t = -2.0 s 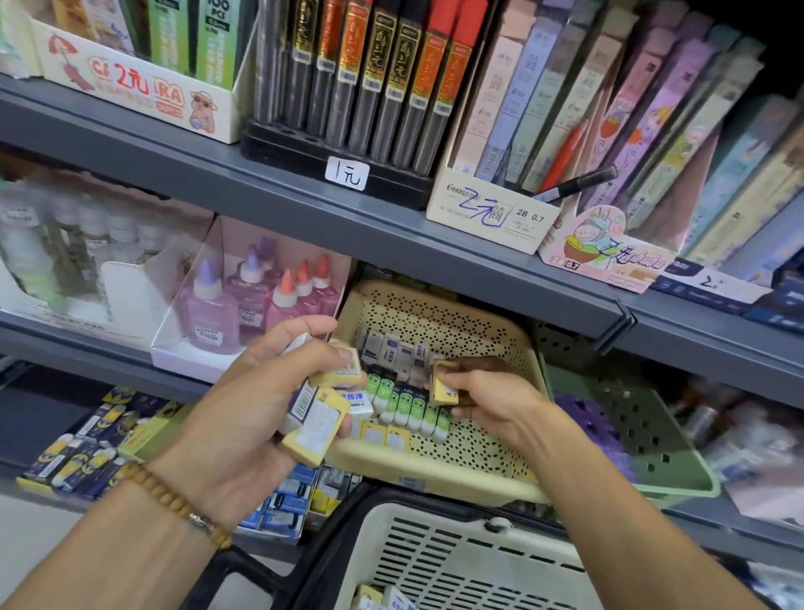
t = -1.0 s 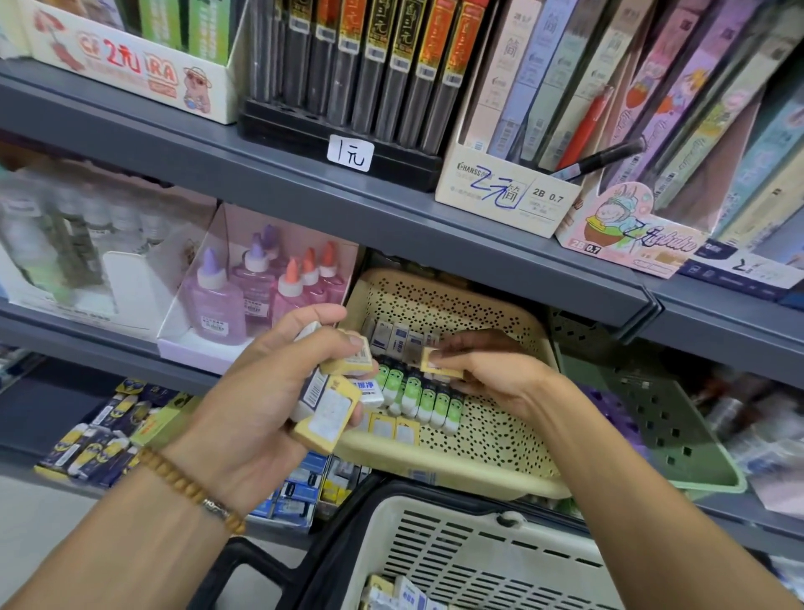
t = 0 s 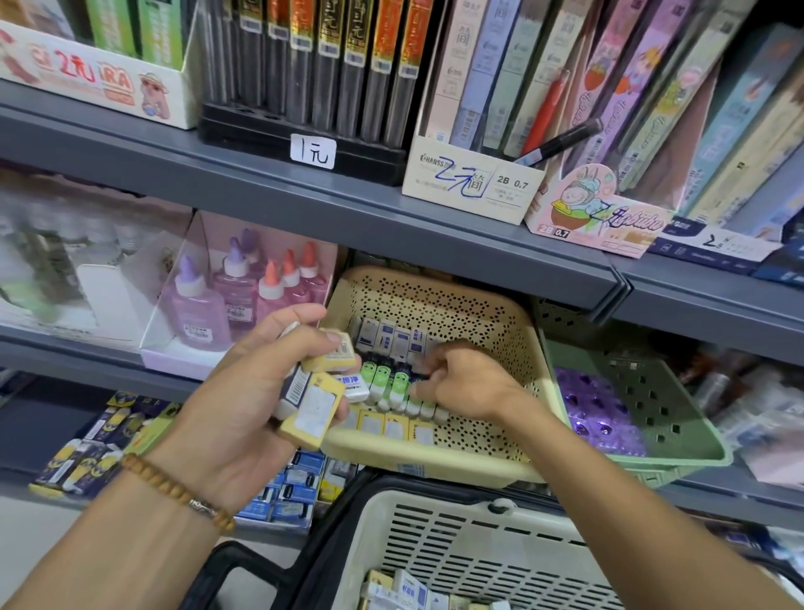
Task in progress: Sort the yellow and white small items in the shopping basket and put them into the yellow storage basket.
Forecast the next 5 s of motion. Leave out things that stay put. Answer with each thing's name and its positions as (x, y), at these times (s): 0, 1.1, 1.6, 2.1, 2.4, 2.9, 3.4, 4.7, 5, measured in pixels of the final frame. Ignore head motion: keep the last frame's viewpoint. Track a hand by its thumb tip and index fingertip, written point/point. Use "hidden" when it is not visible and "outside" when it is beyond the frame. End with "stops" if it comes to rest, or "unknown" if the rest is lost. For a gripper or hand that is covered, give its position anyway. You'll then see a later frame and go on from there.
yellow eraser with barcode: (332, 351) (337, 332) (336, 333) (340, 331) (343, 333) (408, 334) (394, 400) (370, 418) (370, 418)
yellow eraser with white label: (313, 410) (327, 394) (326, 394) (328, 393) (331, 395) (337, 381) hidden (340, 414) (340, 414)
white and blue eraser: (352, 386) (440, 354) (432, 341) (434, 353) hidden hidden hidden hidden hidden
green and white eraser: hidden hidden hidden hidden hidden hidden (343, 329) (340, 331) (418, 355)
white and blue eraser: hidden hidden hidden hidden hidden hidden (317, 325) (301, 321) (302, 342)
green and white eraser: hidden hidden hidden hidden hidden hidden hidden (312, 367) (295, 378)
left hand: (341, 350)/(342, 310) (340, 337)/(341, 302) (342, 332)/(342, 299) (341, 332)/(337, 303) (342, 329)/(336, 307) (358, 346)/(330, 297) (378, 333)/(353, 283) (342, 328)/(326, 286) (311, 308)/(327, 299)
right hand: (415, 389)/(421, 383) (449, 336)/(453, 351) (410, 351)/(428, 323) (451, 346)/(457, 356) (396, 299)/(395, 329) (408, 323)/(402, 323) (363, 369)/(371, 382) (359, 363)/(358, 346) (436, 340)/(425, 331)

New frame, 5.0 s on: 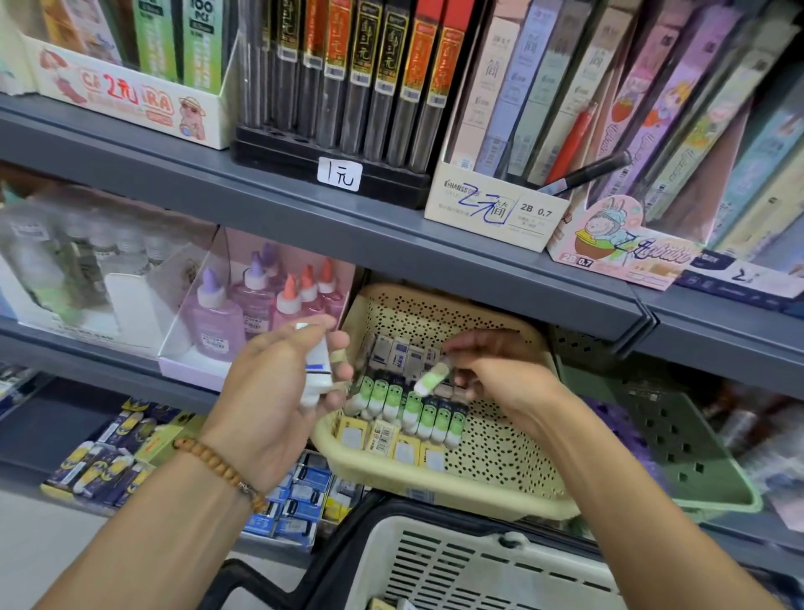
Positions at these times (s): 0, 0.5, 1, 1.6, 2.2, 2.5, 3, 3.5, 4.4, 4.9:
green and white eraser: (432, 377) (454, 427) (455, 428) (455, 428) (455, 428) (455, 428) hidden hidden hidden hidden
white and blue eraser: (318, 358) (350, 354) (382, 374) (425, 347) hidden hidden hidden hidden hidden hidden
green and white eraser: (309, 395) (330, 391) (349, 411) (339, 365) (351, 366) (425, 388) (433, 411) hidden hidden hidden
left hand: (328, 326)/(344, 316) (356, 345)/(367, 331) (394, 363)/(397, 349) (351, 344)/(356, 327) (357, 361)/(356, 337) (410, 404)/(410, 395) (438, 481)/(413, 467) (451, 547)/(479, 532) outside outside
right hand: (450, 362)/(440, 353) (432, 388)/(431, 389) (384, 358)/(382, 354) (433, 331)/(429, 331) (366, 320)/(359, 336) (425, 368)/(426, 364) (441, 388)/(435, 383) (597, 481)/(586, 481) outside outside

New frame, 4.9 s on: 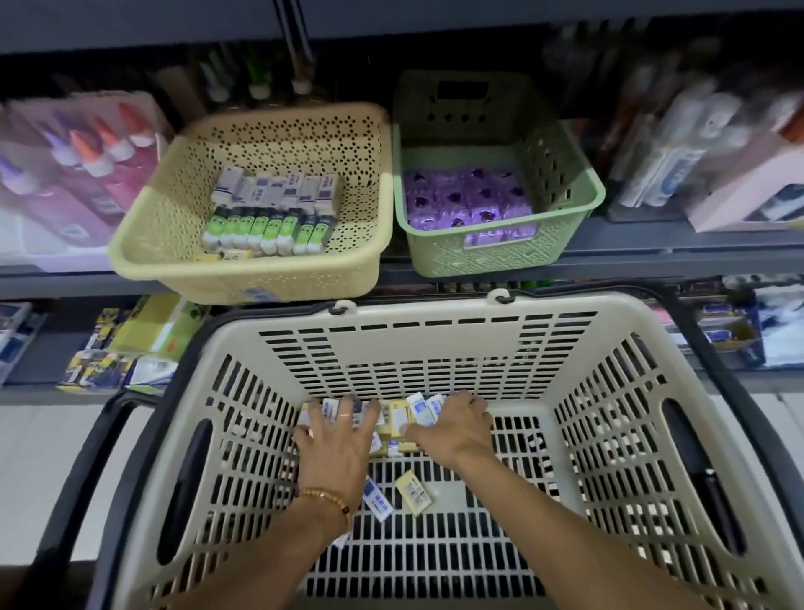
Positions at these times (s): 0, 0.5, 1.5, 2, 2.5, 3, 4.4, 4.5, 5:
bunch of white and blue erasers: (427, 409) (439, 407) (451, 390) (155, 217) (182, 147) (220, 165) hidden hidden hidden
white and blue eraser: hidden hidden hidden (232, 374) outside outside (144, 180) (149, 172) (145, 214)
white and blue eraser: hidden hidden (366, 425) (218, 325) outside outside (27, 154) (52, 164) (97, 194)
white eraser: hidden hidden hidden hidden outside outside (42, 210) (61, 220) (89, 255)
yellow eraser with barcode: hidden hidden hidden (216, 423) outside outside (68, 238) (80, 252) (73, 291)
yellow eraser: hidden hidden hidden (171, 422) outside outside (35, 267) (46, 278) (43, 302)
white and blue eraser: hidden hidden hidden hidden outside outside (34, 241) (47, 251) (45, 251)
left hand: (332, 457)/(368, 396) (317, 463)/(364, 396) (384, 434)/(381, 430) (236, 368)/(239, 345) outside outside (40, 165)/(93, 178) (51, 177)/(120, 187) (126, 212)/(100, 215)
right hand: (400, 426)/(459, 398) (418, 421)/(443, 421) (439, 384)/(434, 372) (264, 219)/(267, 213) (243, 162)/(243, 164) (266, 182)/(287, 185) (162, 176)/(133, 170) (162, 162)/(134, 155) (104, 182)/(106, 193)

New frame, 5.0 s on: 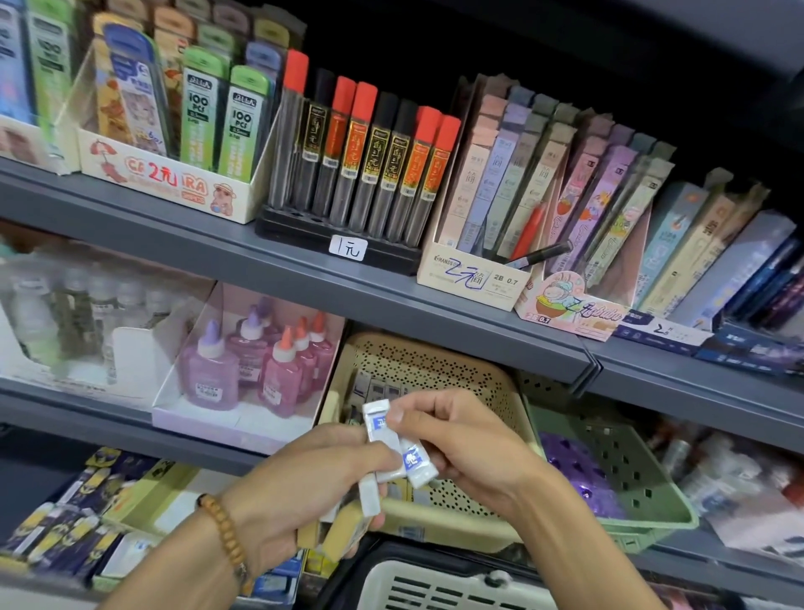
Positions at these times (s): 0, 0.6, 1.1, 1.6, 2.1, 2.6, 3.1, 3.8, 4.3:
white and blue eraser: (417, 462) (464, 414) (441, 417) (438, 416) hidden hidden hidden hidden hidden
white and blue eraser: (382, 431) (444, 389) (422, 409) (422, 409) hidden hidden hidden hidden hidden
white eraser: (369, 493) (381, 436) (359, 411) (359, 404) (352, 398) (378, 380) hidden hidden hidden
yellow eraser with barcode: (344, 528) (350, 465) (339, 442) (341, 435) (366, 438) (312, 407) (316, 393) (454, 437) (442, 503)
yellow eraser: (308, 533) (312, 495) (308, 472) (312, 466) (335, 462) (268, 448) (286, 441) (345, 436) (370, 429)
white and blue eraser: (319, 473) (321, 475) (318, 453) (321, 448) (342, 445) (277, 412) (286, 403) (347, 408) (370, 404)
left hand: (403, 456)/(415, 469) (380, 422)/(389, 424) (357, 394)/(367, 397) (358, 392)/(366, 393) (378, 402)/(384, 388) (312, 396)/(317, 350) (315, 385)/(315, 349) (352, 380)/(359, 365) (372, 385)/(372, 365)
right hand: (381, 418)/(376, 426) (454, 386)/(450, 388) (436, 393)/(430, 399) (451, 392)/(443, 415) (370, 391)/(368, 408) (392, 370)/(389, 382) (338, 386)/(339, 412) (445, 429)/(447, 429) (452, 500)/(440, 497)

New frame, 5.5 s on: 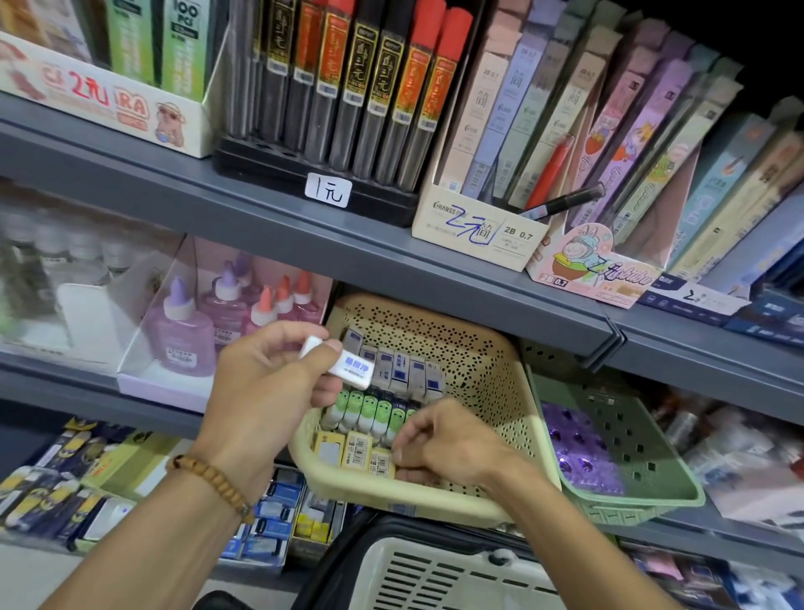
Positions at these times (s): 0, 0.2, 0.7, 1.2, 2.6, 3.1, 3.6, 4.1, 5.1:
white and blue eraser: (342, 362) (358, 365) (380, 360) (362, 355) hidden hidden hidden hidden hidden
left hand: (336, 346)/(338, 340) (348, 359)/(342, 352) (334, 385)/(323, 348) (327, 396)/(319, 364) outside outside outside outside outside
right hand: (398, 460)/(390, 461) (399, 391)/(392, 414) (381, 345)/(388, 341) (358, 374)/(366, 348) outside outside outside outside outside

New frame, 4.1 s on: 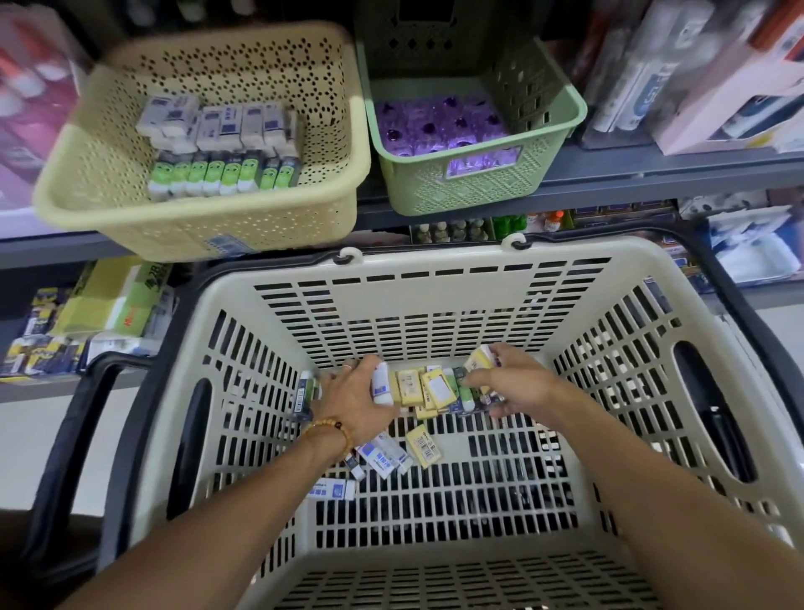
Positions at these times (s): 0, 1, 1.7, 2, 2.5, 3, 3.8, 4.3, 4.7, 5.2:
bunch of yellow and white erasers: (371, 387) (214, 382) outside outside outside outside outside outside outside outside
yellow eraser with barcode: (479, 363) (321, 246) (136, 95) (220, 72) (195, 58) (204, 54) (233, 90) (214, 190) (232, 199) (232, 199)
white and blue eraser: (489, 357) (311, 247) (167, 140) (231, 116) (203, 111) (214, 93) (246, 122) hidden hidden hidden
left hand: (403, 408)/(389, 377) (219, 355)/(268, 310) outside/(38, 199) outside outside outside outside outside outside outside
right hand: (461, 381)/(468, 363) (306, 299)/(311, 232) (140, 107)/(171, 125) (229, 114)/(208, 92) (190, 104)/(212, 96) (203, 96)/(220, 93) (233, 70)/(255, 83) (249, 182)/(239, 188) (223, 140)/(219, 122) (20, 88)/(58, 71)

